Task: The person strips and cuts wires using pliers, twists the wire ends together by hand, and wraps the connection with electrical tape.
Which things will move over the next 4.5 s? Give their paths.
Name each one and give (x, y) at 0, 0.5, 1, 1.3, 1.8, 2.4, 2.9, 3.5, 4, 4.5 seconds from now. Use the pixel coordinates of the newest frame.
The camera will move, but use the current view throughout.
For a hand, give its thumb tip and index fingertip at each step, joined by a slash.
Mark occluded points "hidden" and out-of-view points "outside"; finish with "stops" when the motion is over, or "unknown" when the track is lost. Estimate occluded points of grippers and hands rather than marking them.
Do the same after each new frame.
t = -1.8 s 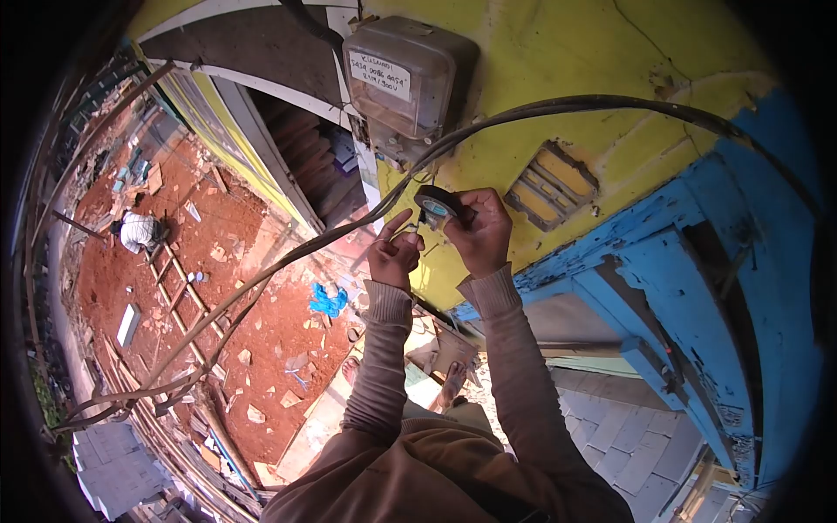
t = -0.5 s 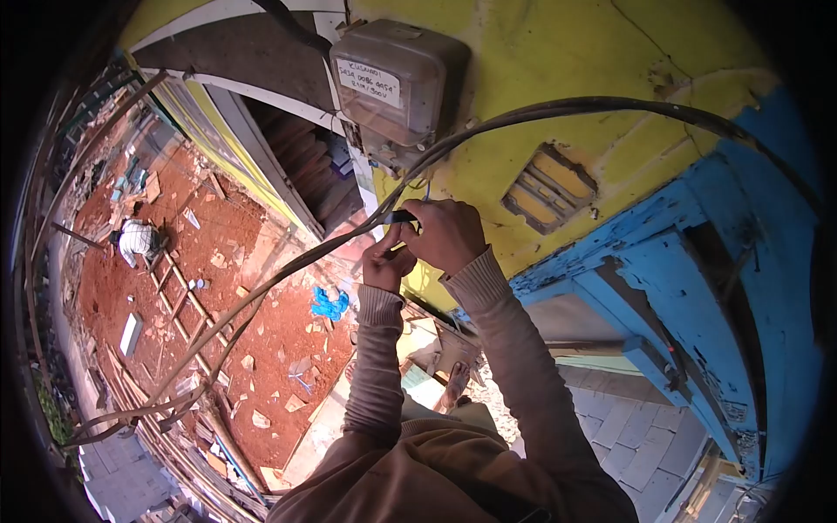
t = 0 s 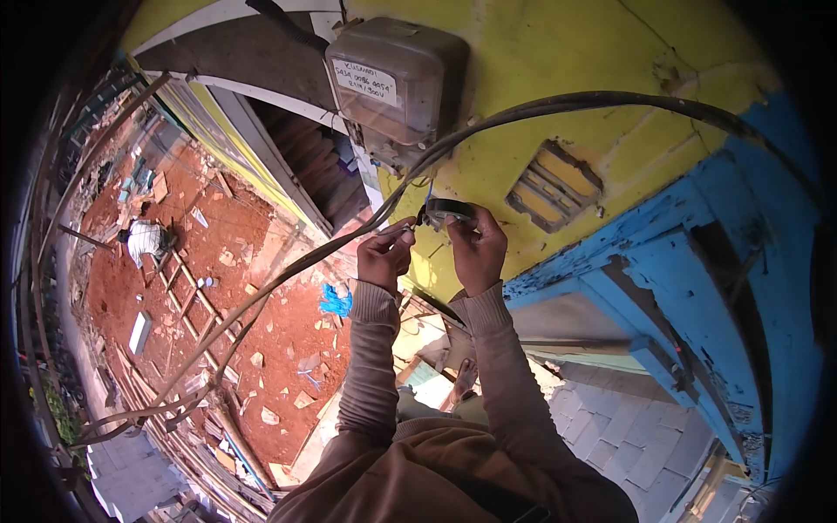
black electrical tape roll: (450, 211) (420, 209) (412, 206) (414, 209) (410, 205) (439, 204) (436, 214) (410, 207) (412, 213) (406, 206)
left hand: (410, 233)/(411, 223) (406, 225)/(411, 224) (420, 247)/(399, 202) (413, 244)/(391, 206) (417, 244)/(386, 201) (411, 244)/(394, 209) (408, 242)/(408, 226) (416, 245)/(403, 206) (387, 225)/(404, 227) (365, 228)/(397, 207)
right hand: (447, 221)/(457, 210) (417, 215)/(430, 209) (427, 224)/(416, 220) (427, 220)/(416, 226) (445, 217)/(444, 207) (447, 212)/(455, 205) (430, 220)/(432, 229) (426, 228)/(423, 229) (437, 223)/(432, 220) (439, 222)/(443, 202)

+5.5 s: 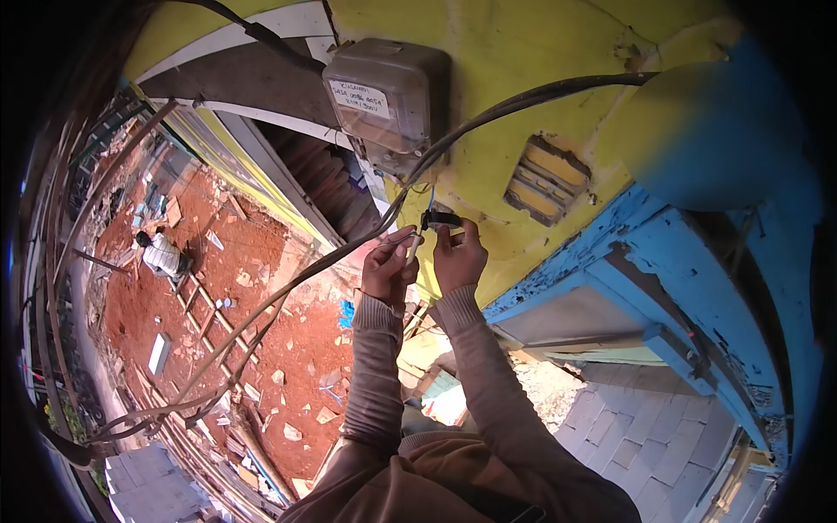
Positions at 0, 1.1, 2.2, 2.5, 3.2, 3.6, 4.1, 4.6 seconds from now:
black electrical tape roll: (443, 218) (413, 210) (418, 214) (413, 208) (425, 202) (446, 229) (423, 218) (413, 215)
left hand: (401, 245)/(410, 229) (402, 265)/(404, 212) (375, 238)/(416, 231) (382, 239)/(401, 213) (382, 275)/(406, 216) (374, 272)/(412, 225) (366, 241)/(419, 231) (375, 269)/(403, 218)
right hand: (444, 227)/(455, 222) (421, 218)/(424, 200) (413, 224)/(412, 229) (409, 230)/(402, 227) (431, 219)/(438, 209) (446, 238)/(456, 235) (414, 228)/(406, 232) (446, 232)/(445, 213)

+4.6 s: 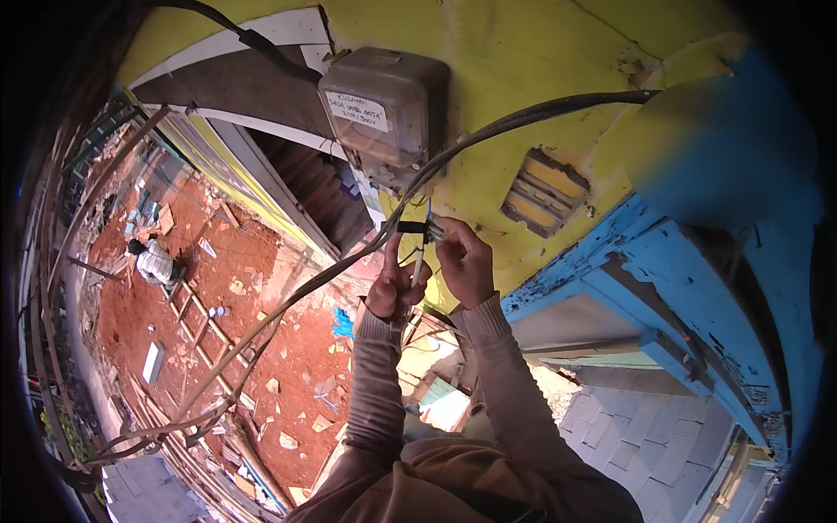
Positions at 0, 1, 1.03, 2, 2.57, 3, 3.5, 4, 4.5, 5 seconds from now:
black electrical tape roll: (409, 228) (428, 246) (425, 246) (401, 242) (419, 238) (441, 257) (409, 230) (408, 237) (441, 267) (418, 249)
left hand: (372, 283)/(399, 230) (373, 266)/(407, 245) (374, 264)/(410, 247) (389, 287)/(408, 230) (420, 278)/(411, 242) (417, 262)/(420, 254) (417, 260)/(421, 251) (404, 257)/(396, 235) (403, 257)/(406, 248) (407, 260)/(415, 261)
right hand: (443, 244)/(441, 224) (429, 256)/(431, 246) (425, 256)/(426, 245) (445, 252)/(448, 231) (419, 257)/(421, 221) (451, 270)/(450, 255) (427, 247)/(420, 232) (418, 246)/(422, 220) (432, 275)/(434, 254) (434, 248)/(428, 245)

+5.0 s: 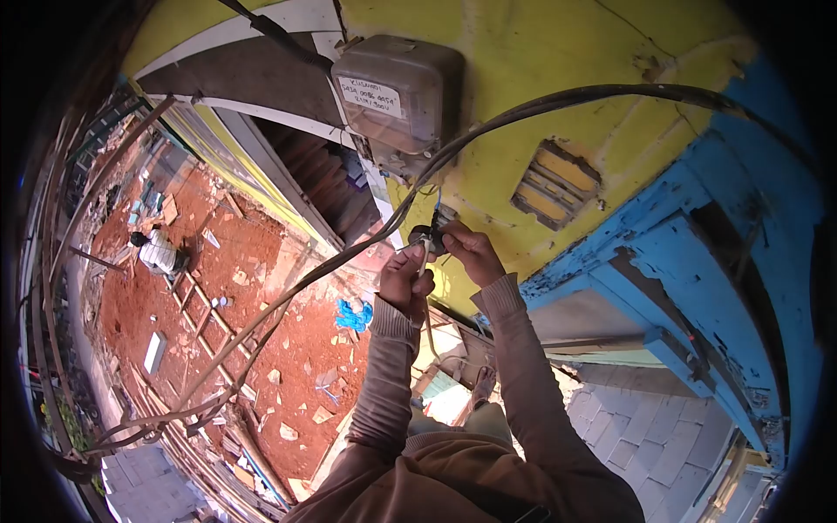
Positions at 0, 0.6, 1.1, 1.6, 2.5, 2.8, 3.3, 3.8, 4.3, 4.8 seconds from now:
black electrical tape roll: (426, 239) (410, 214) (421, 227) (445, 238) (425, 228) (453, 227) (432, 229) (416, 226) (413, 229) (451, 237)
left hand: (415, 249)/(423, 251) (417, 245)/(417, 228) (418, 245)/(423, 237) (421, 246)/(431, 242) (421, 248)/(417, 223) (416, 246)/(423, 230) (413, 243)/(425, 246) (417, 247)/(428, 250) (423, 251)/(430, 240) (421, 245)/(430, 232)
right hand: (442, 239)/(436, 235) (436, 237)/(440, 220) (433, 233)/(445, 217) (452, 252)/(450, 240) (438, 237)/(438, 215) (451, 233)/(457, 219) (427, 232)/(430, 217) (431, 234)/(427, 211) (414, 242)/(417, 218) (456, 238)/(458, 236)

